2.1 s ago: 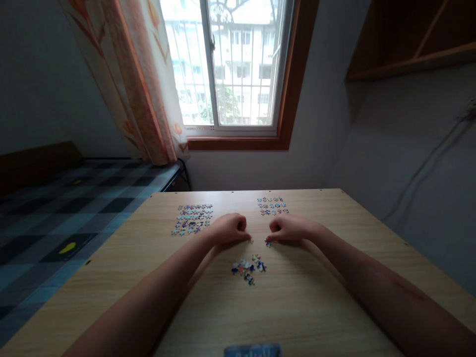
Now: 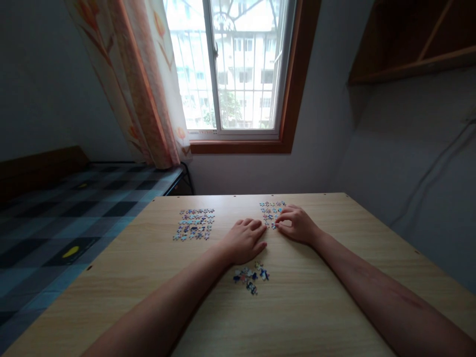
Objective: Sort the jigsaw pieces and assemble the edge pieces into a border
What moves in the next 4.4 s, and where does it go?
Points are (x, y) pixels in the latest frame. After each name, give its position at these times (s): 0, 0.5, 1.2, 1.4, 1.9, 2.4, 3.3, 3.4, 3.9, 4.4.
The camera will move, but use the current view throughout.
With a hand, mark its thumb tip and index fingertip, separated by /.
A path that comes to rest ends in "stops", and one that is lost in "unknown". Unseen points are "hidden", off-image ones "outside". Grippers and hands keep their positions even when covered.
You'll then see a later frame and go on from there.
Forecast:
blue patterned jigsaw piece: (264, 275) (264, 275) (264, 275) (264, 275) (264, 275) (264, 275) (288, 256) (288, 242) (280, 225) (279, 225)
left hand: (267, 245)/(269, 229) (267, 245)/(269, 229) (261, 234)/(264, 221) (261, 234)/(264, 222) (261, 232)/(262, 230) (253, 231)/(254, 237) (232, 270)/(240, 256) (231, 270)/(240, 256) (232, 272)/(241, 257) (232, 266)/(239, 257)
right hand: (277, 224)/(276, 226) (275, 225)/(273, 225) (275, 226)/(273, 227) (275, 225)/(273, 226) (275, 218)/(273, 218) (271, 242)/(263, 220) (302, 286)/(288, 257) (298, 265)/(289, 243) (283, 238)/(279, 223) (285, 235)/(281, 218)

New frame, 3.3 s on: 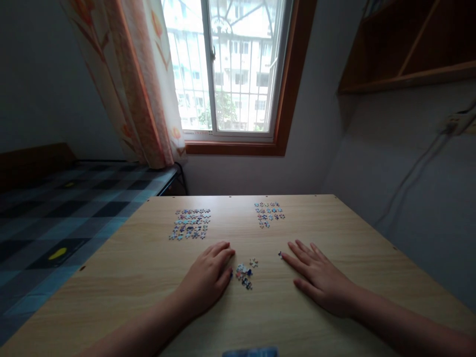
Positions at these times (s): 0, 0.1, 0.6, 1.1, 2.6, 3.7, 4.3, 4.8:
blue patterned jigsaw piece: (280, 254) (281, 241) (273, 224) stops
dark blue jigsaw piece: (232, 275) (232, 275) (232, 275) (232, 275) (230, 272) (237, 251) (281, 235) (281, 226)
right hand: (293, 282)/(280, 255) (290, 262)/(282, 242) (276, 237)/(273, 223) (278, 234)/(275, 218) (277, 225)/(271, 219) (249, 261)/(238, 250) (283, 235)/(282, 239) (283, 226)/(280, 227)

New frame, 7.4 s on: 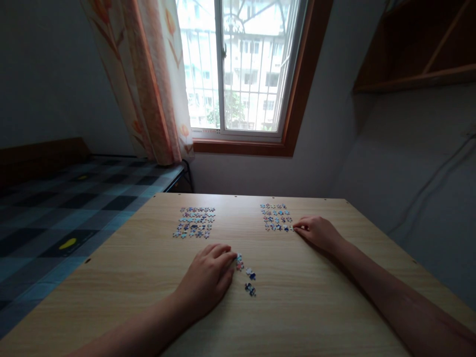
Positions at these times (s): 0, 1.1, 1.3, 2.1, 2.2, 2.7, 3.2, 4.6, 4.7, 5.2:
orange and pink jigsaw piece: (240, 267) (266, 246) (271, 239) (277, 236) stops
light blue jigsaw piece: (239, 259) (241, 250) (245, 252) (270, 237) stops
navy and white jigsaw piece: (251, 275) (251, 275) (251, 275) (251, 275) (251, 275) (251, 275) (251, 275) (285, 237) stops
left hand: (230, 268)/(239, 258) (234, 271)/(239, 250) (236, 270)/(242, 252) (267, 252)/(267, 236) (266, 250)/(267, 235) (269, 251)/(267, 235) (261, 236)/(262, 228) (252, 229)/(257, 228) stops
right hand: (296, 228)/(294, 230) (266, 247)/(266, 248) (272, 239)/(274, 242) (278, 236)/(278, 240) (277, 235)/(277, 240) (277, 235)/(277, 239) (279, 237)/(275, 239) (288, 237)/(284, 242) (286, 237)/(282, 242) (279, 242)/(277, 247)

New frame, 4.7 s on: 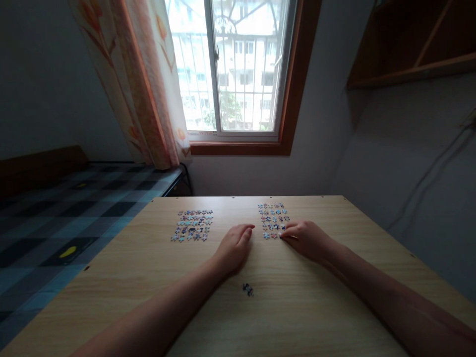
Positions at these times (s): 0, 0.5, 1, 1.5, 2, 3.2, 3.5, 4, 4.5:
dark multicolored jigsaw piece: (248, 290) (248, 290) (250, 287) (288, 257) (294, 242) (296, 239) (296, 238) (296, 238) hidden
left hand: (250, 229)/(255, 228) (250, 230)/(256, 228) (250, 230)/(256, 228) (251, 230)/(257, 229) (253, 231)/(258, 231) (254, 232)/(258, 233) (254, 234)/(259, 233) stops
right hand: (284, 237)/(280, 241) (277, 241)/(275, 247) (262, 297)/(259, 303) (294, 260)/(280, 266) (296, 244)/(287, 245) (299, 247)/(297, 247) stops

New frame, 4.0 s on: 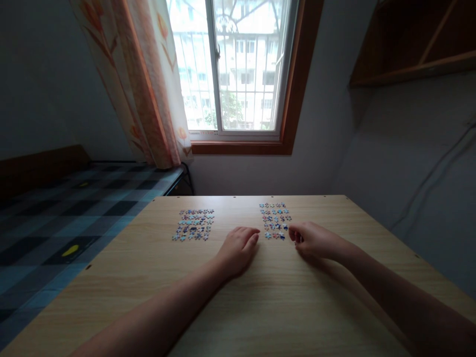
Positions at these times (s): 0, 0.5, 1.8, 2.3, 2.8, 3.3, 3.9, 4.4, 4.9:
dark multicolored jigsaw piece: (297, 238) hidden (296, 249) (294, 240) (290, 236) (288, 236) (288, 236) hidden hidden
left hand: (257, 235)/(261, 234) (258, 236)/(261, 236) (259, 248)/(264, 244) (259, 248)/(264, 244) (259, 248)/(264, 244) (258, 248)/(264, 244) (258, 246)/(264, 242) (257, 242)/(259, 242) (243, 255)/(247, 243)
right hand: (302, 246)/(295, 245) (301, 244)/(296, 245) (303, 251)/(297, 252) (301, 241)/(293, 244) (294, 238)/(289, 240) (301, 215)/(297, 214) (303, 216)/(303, 202) (302, 218)/(306, 210) unknown

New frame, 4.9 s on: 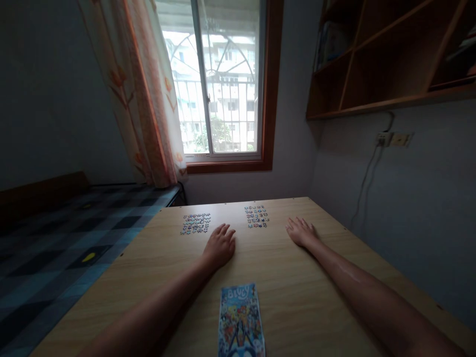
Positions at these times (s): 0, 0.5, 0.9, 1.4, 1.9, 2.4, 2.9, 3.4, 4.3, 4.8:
left hand: (233, 239)/(236, 232) (230, 261)/(230, 249) (227, 255)/(230, 248) (222, 257)/(229, 249) (221, 258)/(229, 250) (226, 260)/(229, 254) (238, 250)/(238, 250) (235, 253)/(238, 250) stops

